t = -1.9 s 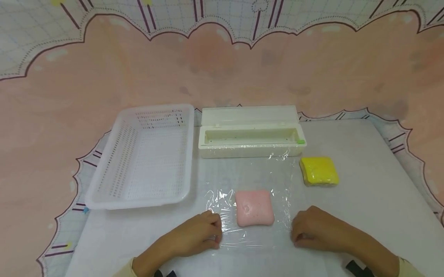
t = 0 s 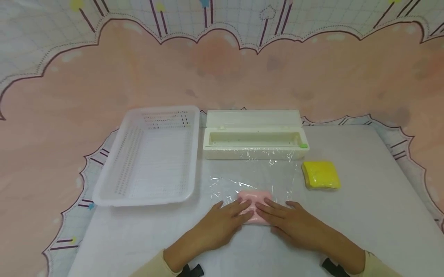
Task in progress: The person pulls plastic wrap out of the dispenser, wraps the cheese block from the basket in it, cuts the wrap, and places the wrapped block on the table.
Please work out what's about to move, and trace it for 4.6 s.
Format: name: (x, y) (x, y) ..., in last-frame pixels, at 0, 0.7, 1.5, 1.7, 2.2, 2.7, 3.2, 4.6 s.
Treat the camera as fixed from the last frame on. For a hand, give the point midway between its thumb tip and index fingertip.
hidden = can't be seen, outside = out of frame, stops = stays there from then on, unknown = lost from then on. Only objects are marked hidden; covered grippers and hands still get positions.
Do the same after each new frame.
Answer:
pink cheese block: (255, 208) (255, 207) (256, 194) (254, 184) (254, 173) stops
clear plastic wrap sheet: (253, 191) (253, 190) (254, 182) (254, 177) (254, 172) stops
left hand: (243, 219) (243, 219) (243, 189) (240, 174) (239, 165) (241, 161) (288, 145) (242, 143)
right hand: (259, 221) (259, 220) (257, 192) (255, 183) (256, 165) (268, 157) (293, 144) (293, 145)

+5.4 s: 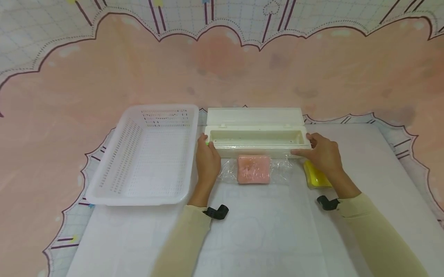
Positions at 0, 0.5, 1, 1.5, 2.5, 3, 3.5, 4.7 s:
pink cheese block: (253, 169) (253, 169) (253, 178) (254, 193) stops
clear plastic wrap sheet: (255, 169) (255, 169) (253, 176) (253, 188) (255, 195) (250, 198) (252, 203) (253, 191)
left hand: (203, 138) (235, 154) (239, 165) (233, 168) (241, 184) (233, 193) (235, 194) (246, 213)
right hand: (295, 143) (284, 147) (259, 169) (266, 168) (255, 184) (266, 181) (259, 189) (255, 210)

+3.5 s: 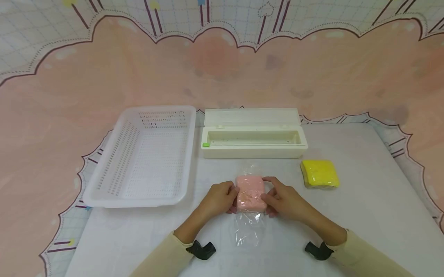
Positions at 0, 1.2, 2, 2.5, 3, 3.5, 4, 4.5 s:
clear plastic wrap sheet: (250, 203) (251, 190) (252, 189) (254, 189) (254, 189) (253, 189) (255, 189) (258, 196)
left hand: (233, 195) (244, 213) (241, 210) (238, 209) (239, 207) (233, 194) (240, 201) (236, 189)
right hand: (257, 189) (253, 210) (252, 208) (255, 210) (255, 205) (254, 204) (265, 200) (269, 203)

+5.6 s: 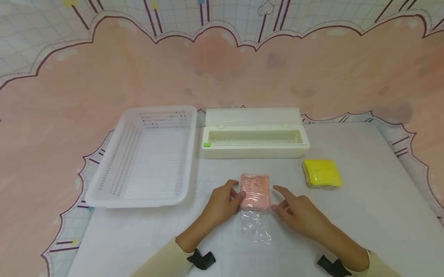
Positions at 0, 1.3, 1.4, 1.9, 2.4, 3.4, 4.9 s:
pink cheese block: (255, 192) (255, 193) (256, 194) (257, 195) (256, 197) (255, 206) (287, 171)
clear plastic wrap sheet: (255, 205) (255, 194) (256, 194) (257, 195) (256, 197) (255, 206) (287, 171)
left hand: (238, 190) (252, 206) (251, 202) (247, 188) (246, 193) (249, 197) (278, 164)
right hand: (267, 199) (254, 208) (254, 205) (255, 201) (254, 206) (257, 198) (293, 167)

